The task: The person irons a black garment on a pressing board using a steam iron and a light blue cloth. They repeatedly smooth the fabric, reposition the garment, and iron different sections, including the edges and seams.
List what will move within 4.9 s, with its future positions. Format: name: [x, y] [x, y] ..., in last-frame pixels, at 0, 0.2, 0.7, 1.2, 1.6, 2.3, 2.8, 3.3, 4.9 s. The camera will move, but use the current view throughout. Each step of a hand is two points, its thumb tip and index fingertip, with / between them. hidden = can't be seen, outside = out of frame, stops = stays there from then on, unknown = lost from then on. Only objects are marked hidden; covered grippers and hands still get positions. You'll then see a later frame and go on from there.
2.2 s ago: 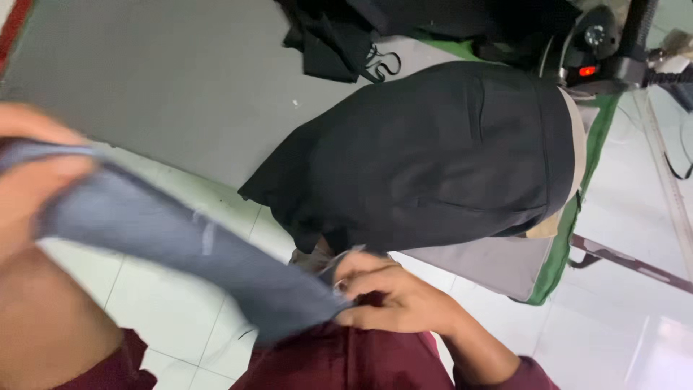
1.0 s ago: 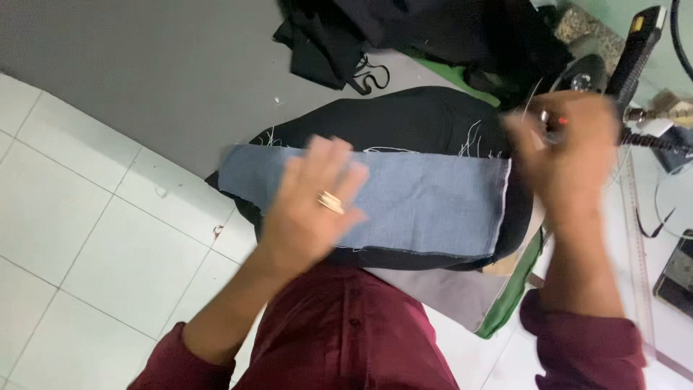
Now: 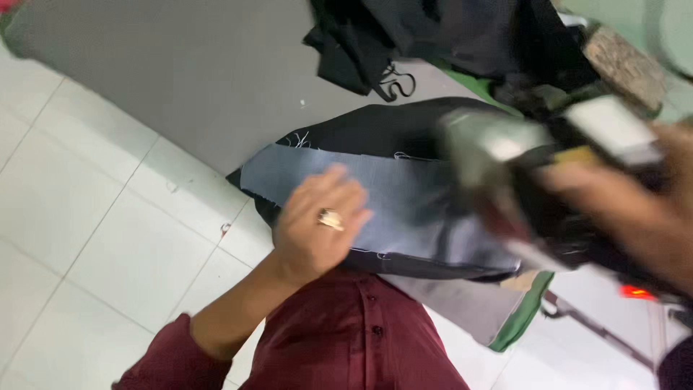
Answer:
light blue cloth: [384, 204] [341, 211] [316, 228] [352, 182] [372, 176] [331, 221] [407, 257] [326, 209] [309, 206]
steam iron: [552, 190] [413, 204] [301, 175] [365, 252] [324, 232] [441, 230] [485, 259] [479, 255] [348, 197]
left hand: [376, 221]/[369, 191] [346, 221]/[316, 167] [196, 169]/[206, 154] [275, 160]/[284, 157] [275, 157]/[290, 153] [326, 312]/[333, 295] outside/[450, 380] [213, 183]/[213, 171] [205, 159]/[203, 154]
right hand: [513, 192]/[549, 185] [375, 191]/[433, 196] [242, 178]/[311, 170] [295, 322]/[345, 286] [257, 283]/[309, 256] [421, 222]/[469, 219] [473, 238]/[514, 241] [463, 233]/[516, 246] [285, 205]/[346, 194]

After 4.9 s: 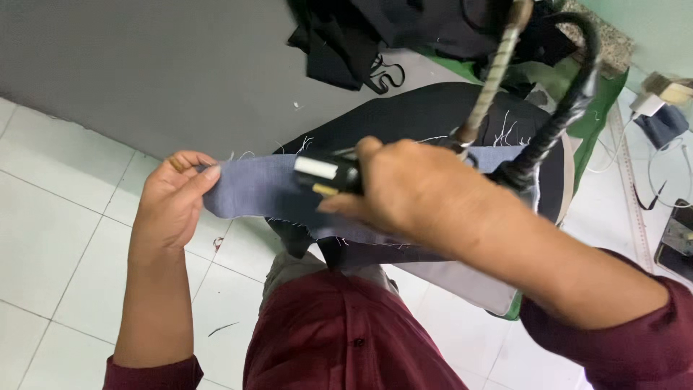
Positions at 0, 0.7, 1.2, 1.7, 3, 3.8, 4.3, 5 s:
light blue cloth: [325, 206] [350, 200] hidden hidden [239, 42] stops
steam iron: [395, 190] [499, 219] [660, 236] [583, 83] [597, 76] stops
black garment: [417, 119] [417, 119] [417, 119] [417, 119] [352, 168] [386, 197] [373, 197] [327, 267]
beige padded pressing board: hidden [549, 171] [549, 171] [549, 171] [549, 171] [499, 174] [411, 114] [437, 81]
left hand: [214, 174]/[211, 169] [231, 151]/[227, 137] unknown
right hand: [320, 207]/[374, 189] [466, 242]/[516, 226] [662, 207]/[684, 237] [639, 32]/[620, 66] [475, 119]/[489, 112] [531, 214]/[551, 206] [455, 124]/[489, 86] [434, 309]/[444, 300]

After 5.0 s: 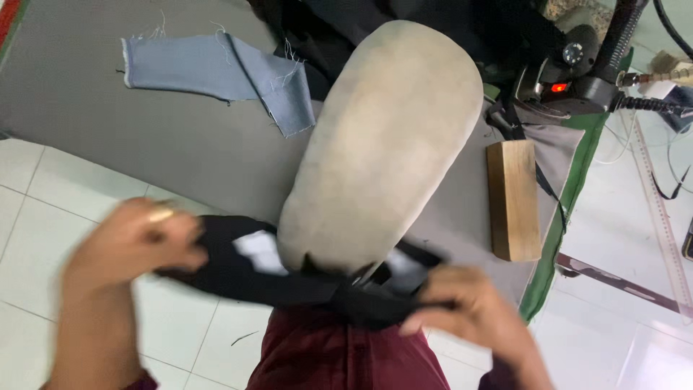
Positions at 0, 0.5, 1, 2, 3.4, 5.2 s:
light blue cloth: [222, 70] [222, 70] [222, 70] [222, 70] [222, 70] [300, 185]
black garment: [314, 284] [359, 221] [362, 190] [329, 234] [299, 194] [396, 179]
left hand: [208, 258]/[171, 256] [317, 45]/[238, 71] [334, 2]/[302, 30] [340, 152]/[345, 116] [197, 143]/[199, 150] [245, 85]/[236, 87]
right hand: [409, 326]/[422, 315] [456, 253]/[481, 255] [466, 168]/[473, 176] [361, 154]/[378, 115] [329, 163]/[363, 105] [413, 230]/[435, 187]

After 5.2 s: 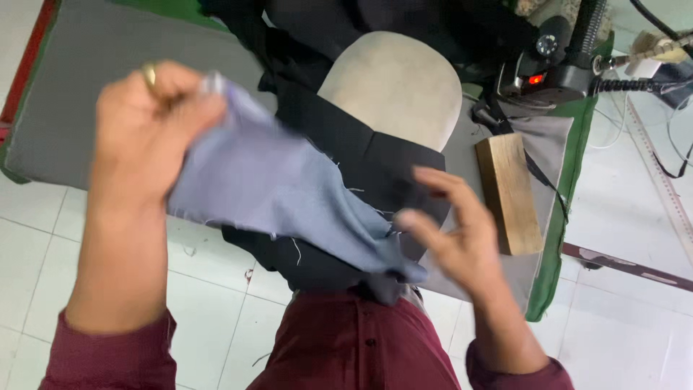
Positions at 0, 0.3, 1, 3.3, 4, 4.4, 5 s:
light blue cloth: [287, 190] [255, 212] [375, 152] [379, 192] [379, 192] [324, 165] [264, 187]
steam iron: [558, 56] [558, 56] [558, 56] [315, 125] [386, 147] [418, 159] [296, 226]
left hand: [225, 103]/[217, 105] [130, 93]/[116, 106] [382, 191]/[375, 135] [347, 271]/[326, 239] [269, 162]/[266, 155] [278, 147]/[266, 160] [206, 233]/[162, 226]
right hand: [401, 223]/[418, 179] [365, 278]/[393, 272] [570, 32]/[611, 0] [244, 121]/[283, 66] [338, 102]/[409, 113] [386, 104]/[448, 124] [243, 250]/[311, 209]

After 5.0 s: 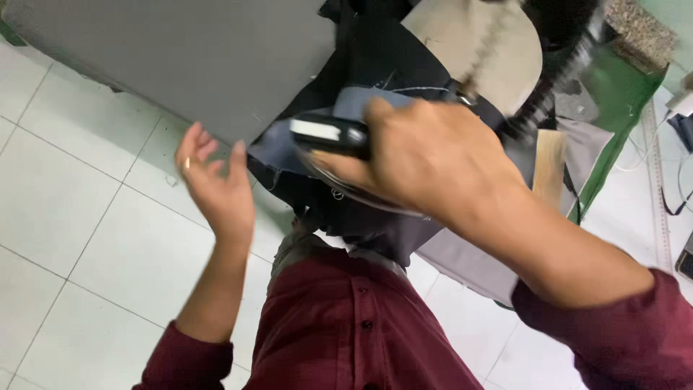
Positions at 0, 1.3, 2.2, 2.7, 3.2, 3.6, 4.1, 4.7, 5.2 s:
light blue cloth: [352, 106] [330, 158] [413, 198] [343, 105] [291, 37] outside stops
steam iron: [390, 152] [421, 147] [492, 222] [646, 94] [619, 59] [616, 73] stops
black garment: [363, 211] [363, 211] [363, 211] [363, 211] [363, 211] [363, 211] [358, 150] [386, 197] [387, 169]
left hand: [239, 153]/[196, 132] [292, 115]/[300, 107] [382, 242]/[388, 231] [213, 150]/[207, 150] unknown
right hand: [315, 168]/[387, 145] [388, 134]/[456, 143] [510, 216]/[535, 221] outside/[684, 78] outside/[669, 21] [444, 99]/[492, 57] [421, 143]/[440, 150] [467, 188]/[472, 193] [480, 155]/[481, 168]

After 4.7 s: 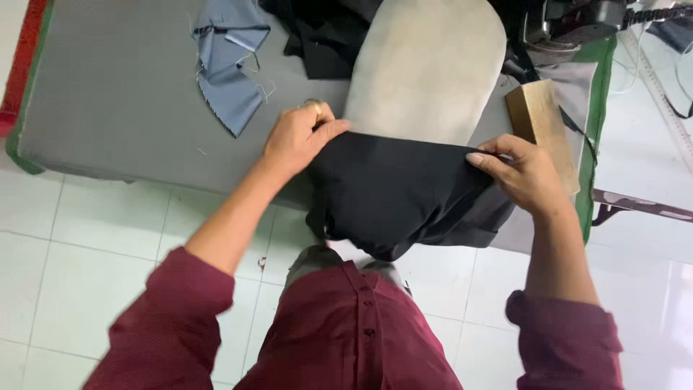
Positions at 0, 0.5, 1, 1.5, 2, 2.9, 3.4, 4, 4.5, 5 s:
black garment: [401, 195] [393, 170] [400, 136] [404, 171] [407, 183] [405, 117] [405, 104] [407, 84] [400, 87] [402, 103]
beige padded pressing board: [424, 81] [424, 81] [424, 81] [408, 82] [422, 28] stops
left hand: [348, 127]/[327, 136] [377, 48]/[337, 64] outside/[369, 10] [373, 54]/[358, 33] [337, 153]/[314, 145] outside/[340, 18] [421, 38]/outside outside outside [309, 186]/[309, 193]
right hand: [474, 162]/[479, 165] [476, 128]/[480, 139] [504, 86]/[514, 104] [455, 70]/[480, 19] [486, 186]/[503, 189] [494, 77]/[509, 51] [438, 76]/outside [463, 10]/outside outside/[469, 10] [407, 233]/[403, 210]

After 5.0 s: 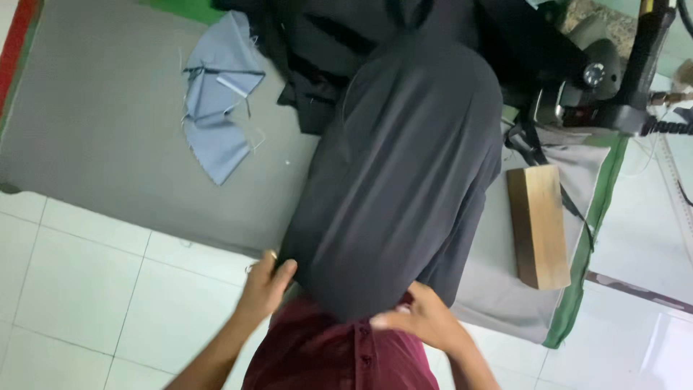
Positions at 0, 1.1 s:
black garment: [395, 184] [380, 225]
left hand: [287, 261]/[288, 263] [300, 159]/[314, 148]
right hand: [383, 330]/[383, 296] [464, 237]/[502, 244]

